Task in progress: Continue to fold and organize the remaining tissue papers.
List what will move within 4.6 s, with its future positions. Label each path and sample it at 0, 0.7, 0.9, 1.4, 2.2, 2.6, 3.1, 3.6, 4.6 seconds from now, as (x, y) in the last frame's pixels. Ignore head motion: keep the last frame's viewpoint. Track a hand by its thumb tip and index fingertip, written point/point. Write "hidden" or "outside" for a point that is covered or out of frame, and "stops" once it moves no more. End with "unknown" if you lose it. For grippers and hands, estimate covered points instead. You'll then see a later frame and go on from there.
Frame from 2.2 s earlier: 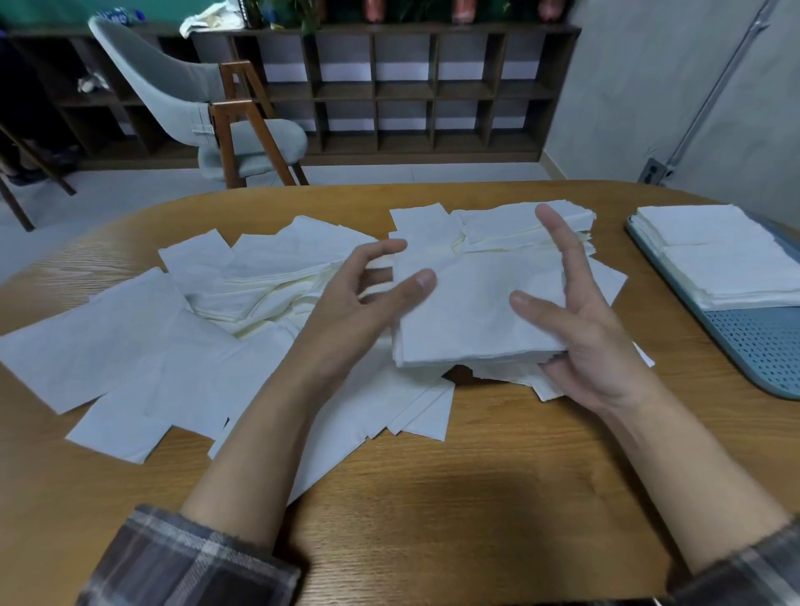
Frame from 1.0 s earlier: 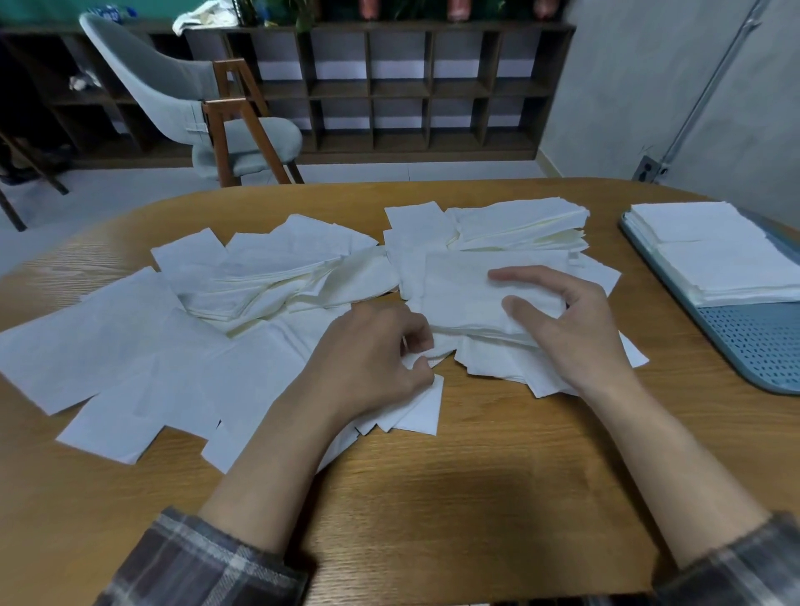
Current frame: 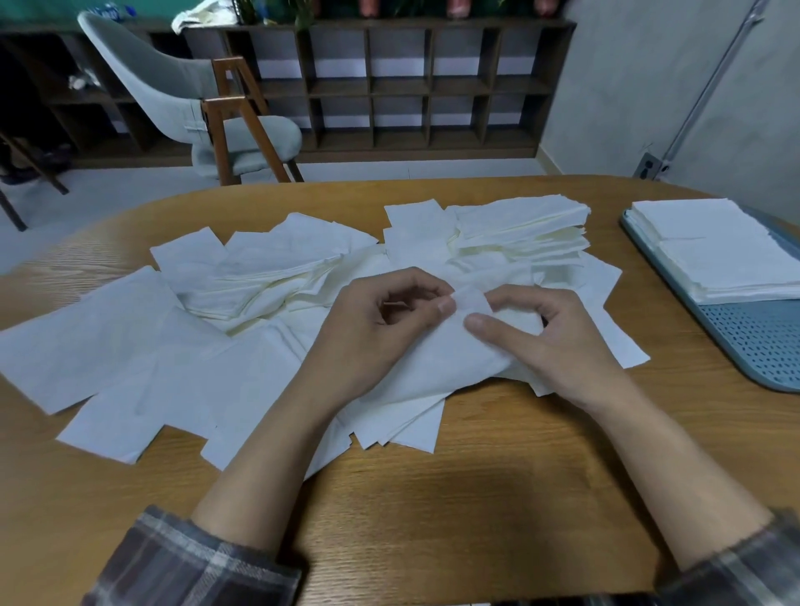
thick stack of white tissues: (502, 312) (470, 335) (465, 319) (480, 296) (484, 279) (500, 322) (470, 330) (466, 322) (490, 291)
white tissue sheet: (435, 352) (450, 328) (460, 312) hidden hidden hidden hidden hidden hidden
white tissue sheet: hidden hidden (407, 391) (407, 391) (436, 361) (455, 327) (462, 317) (463, 317) hidden
white tissue sheet: hidden hidden hidden hidden hidden hidden (390, 408) (390, 408) (399, 381)
left hand: (449, 305)/(452, 302) (446, 310)/(432, 266) (439, 280)/(410, 241) (449, 312)/(406, 250) (454, 333)/(458, 331) (453, 325)/(445, 277) (441, 304)/(426, 260) (445, 304)/(427, 265) (460, 376)/(430, 350)
right hand: (470, 318)/(466, 315) (467, 325)/(474, 244) (479, 312)/(503, 220) (498, 299)/(485, 273) (496, 286)/(481, 270) (490, 299)/(484, 296) (484, 315)/(481, 256) (483, 314)/(484, 247) (508, 296)/(491, 274)

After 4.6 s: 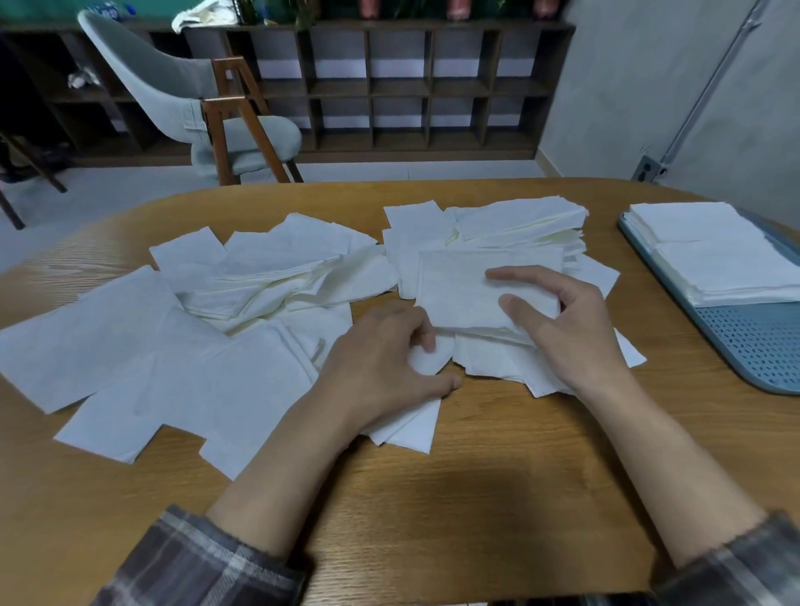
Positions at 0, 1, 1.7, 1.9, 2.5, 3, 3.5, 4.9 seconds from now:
thick stack of white tissues: (488, 292) (486, 325) (460, 320) (462, 309) (473, 303) (479, 302) (475, 298) (457, 320)
white tissue sheet: (398, 381) (451, 325) (453, 321) hidden hidden hidden hidden hidden
white tissue sheet: hidden (394, 421) (394, 421) (394, 421) (394, 421) (397, 423) (450, 379) (453, 325)
left hand: (458, 377)/(428, 351) (433, 295)/(420, 263) (435, 277)/(405, 246) (433, 275)/(417, 248) (445, 322)/(424, 251) (436, 426)/(451, 396) (441, 334)/(459, 338) (416, 263)/(412, 255)
right hand: (506, 298)/(489, 275) (478, 316)/(468, 270) (481, 303)/(498, 221) (485, 295)/(506, 218) (490, 308)/(480, 288) (495, 303)/(485, 286) (490, 298)/(475, 288) (487, 301)/(500, 227)

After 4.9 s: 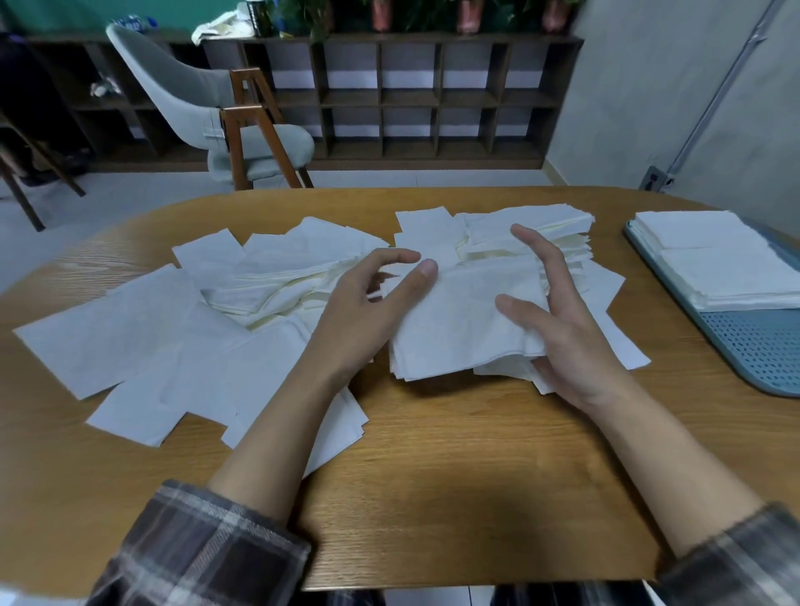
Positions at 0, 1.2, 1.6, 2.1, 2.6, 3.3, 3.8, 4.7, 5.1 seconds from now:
thick stack of white tissues: (468, 317) (437, 360) (446, 347) (488, 299) (466, 320) (452, 319) (450, 314) (451, 302) (477, 297)
white tissue sheet: (328, 422) (328, 422) (306, 417) (411, 387) (435, 330) (445, 322) (451, 314) hidden hidden
white tissue sheet: hidden hidden hidden (411, 408) (414, 392) stops
left hand: (430, 262)/(426, 256) (421, 320)/(429, 276) (322, 409)/(348, 385) (430, 360)/(421, 359) (443, 294)/(422, 304) (421, 282)/(410, 251) (419, 280)/(405, 247) (425, 275)/(425, 234) (431, 355)/(434, 319)
right hand: (496, 300)/(509, 230) (452, 362)/(435, 330) (466, 347)/(445, 321) (505, 304)/(488, 276) (488, 273)/(460, 281) (467, 306)/(456, 270) (476, 288)/(461, 256) (485, 306)/(459, 272) (489, 295)/(479, 273)

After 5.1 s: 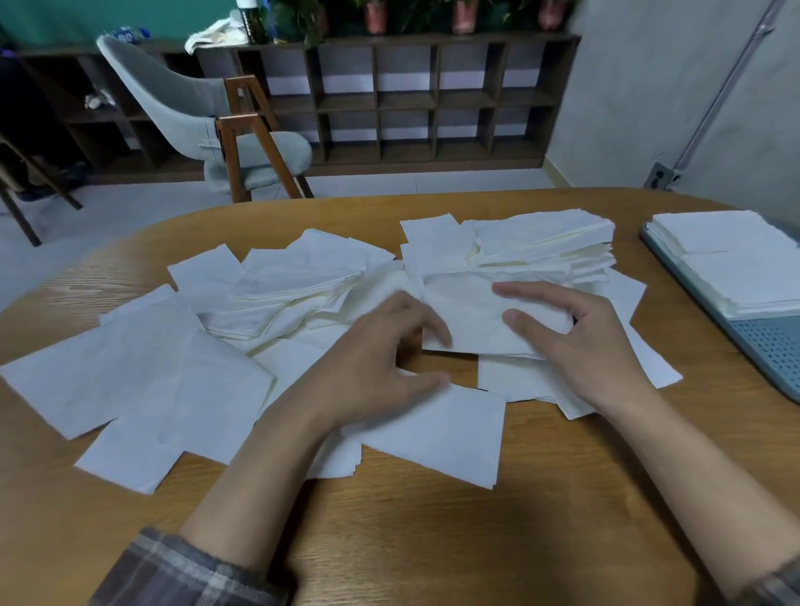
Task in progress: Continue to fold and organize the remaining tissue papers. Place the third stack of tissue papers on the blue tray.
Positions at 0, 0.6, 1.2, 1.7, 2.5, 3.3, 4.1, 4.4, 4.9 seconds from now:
thick stack of white tissues: (494, 315) (485, 341) (457, 344) (462, 326) (457, 320) (721, 339) outside outside outside
white tissue sheet: (435, 427) (457, 361) (450, 343) (461, 326) hidden hidden hidden hidden hidden
left hand: (447, 379)/(449, 340) (457, 337)/(445, 327) (453, 317)/(419, 265) (434, 306)/(424, 279) (429, 293)/(422, 259) (671, 338)/(686, 289) outside/(791, 299) outside/(780, 303) outside/(778, 290)
right hand: (507, 313)/(495, 289) (523, 294)/(469, 318) (490, 318)/(468, 314) (504, 306)/(488, 283) (506, 316)/(471, 289) (735, 341)/(736, 290) outside outside outside

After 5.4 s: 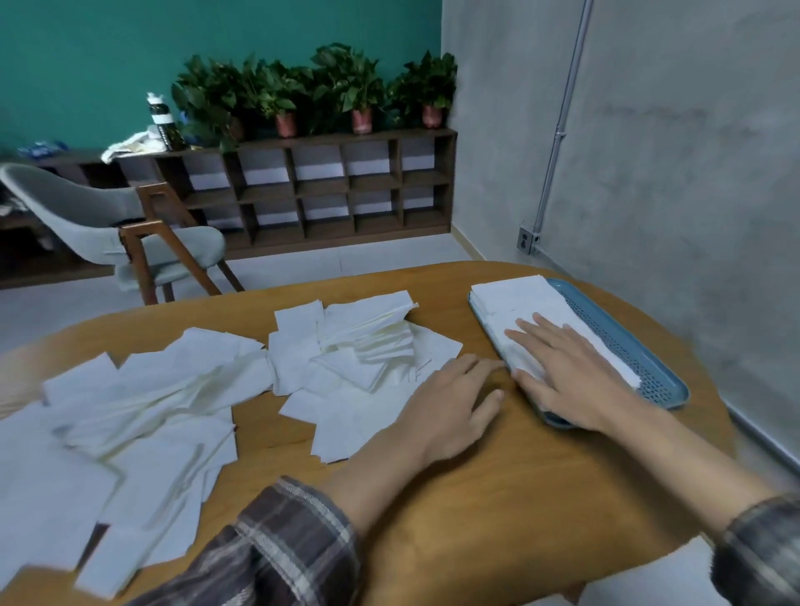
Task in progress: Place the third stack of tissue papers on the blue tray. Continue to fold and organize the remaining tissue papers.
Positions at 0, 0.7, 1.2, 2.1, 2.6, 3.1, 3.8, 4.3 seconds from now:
thin stack of white tissues: hidden (359, 443) (354, 438) (347, 371) (338, 369) (310, 409) (313, 416) (323, 404)
white tissue sheet: hidden hidden hidden (341, 440) (326, 445) (306, 415) (313, 419) hidden
left hand: (499, 390)/(502, 360) (342, 462)/(343, 451) (327, 431)/(329, 425) (330, 433)/(331, 405) (312, 423)/(317, 417) (286, 392)/(286, 392) (291, 390)/(289, 394) (292, 404)/(286, 383)
right hand: (512, 366)/(506, 326) (366, 454)/(367, 413) (372, 447)/(368, 420) (370, 369)/(354, 363) (342, 377)/(341, 357) (329, 395)/(323, 384) (332, 386)/(338, 380) (350, 386)/(334, 376)

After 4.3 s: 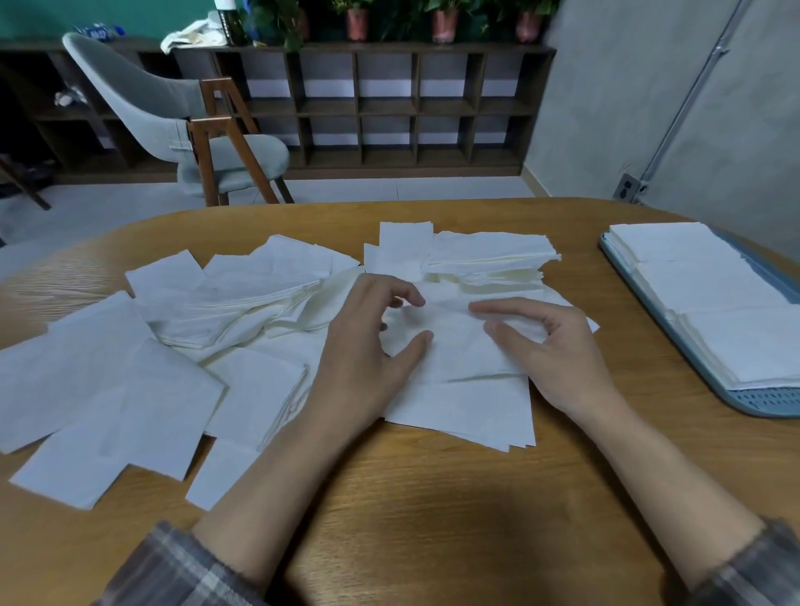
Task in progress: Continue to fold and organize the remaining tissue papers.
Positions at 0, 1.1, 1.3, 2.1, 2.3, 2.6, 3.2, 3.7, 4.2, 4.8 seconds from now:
thin stack of white tissues: (460, 340) (474, 326) (472, 346) (460, 343) (459, 336) (475, 327) (480, 340) (460, 354) (453, 347) (460, 337)
white tissue sheet: (460, 407) (469, 409) (456, 363) (459, 345) hidden hidden hidden hidden hidden hidden
white tissue sheet: hidden hidden (454, 434) (454, 434) (454, 434) (453, 426) (454, 396) (445, 366) (452, 349) hidden
white tissue sheet: hidden hidden hidden hidden hidden hidden (469, 447) (469, 447) (469, 447) (472, 408)
left hand: (422, 335)/(420, 309) (444, 377)/(443, 373) (426, 334)/(424, 321) (424, 318)/(415, 293) (422, 319)/(406, 287) (455, 404)/(453, 380) (442, 366)/(440, 352) (434, 342)/(429, 317) (434, 335)/(420, 299) (468, 416)/(469, 415)
right hand: (490, 324)/(475, 309) (493, 308)/(476, 305) (491, 314)/(470, 324) (482, 326)/(490, 272) (484, 334)/(467, 319) (500, 325)/(478, 310) (485, 318)/(464, 328) (464, 351)/(462, 284) (473, 346)/(461, 331) (495, 331)/(467, 319)

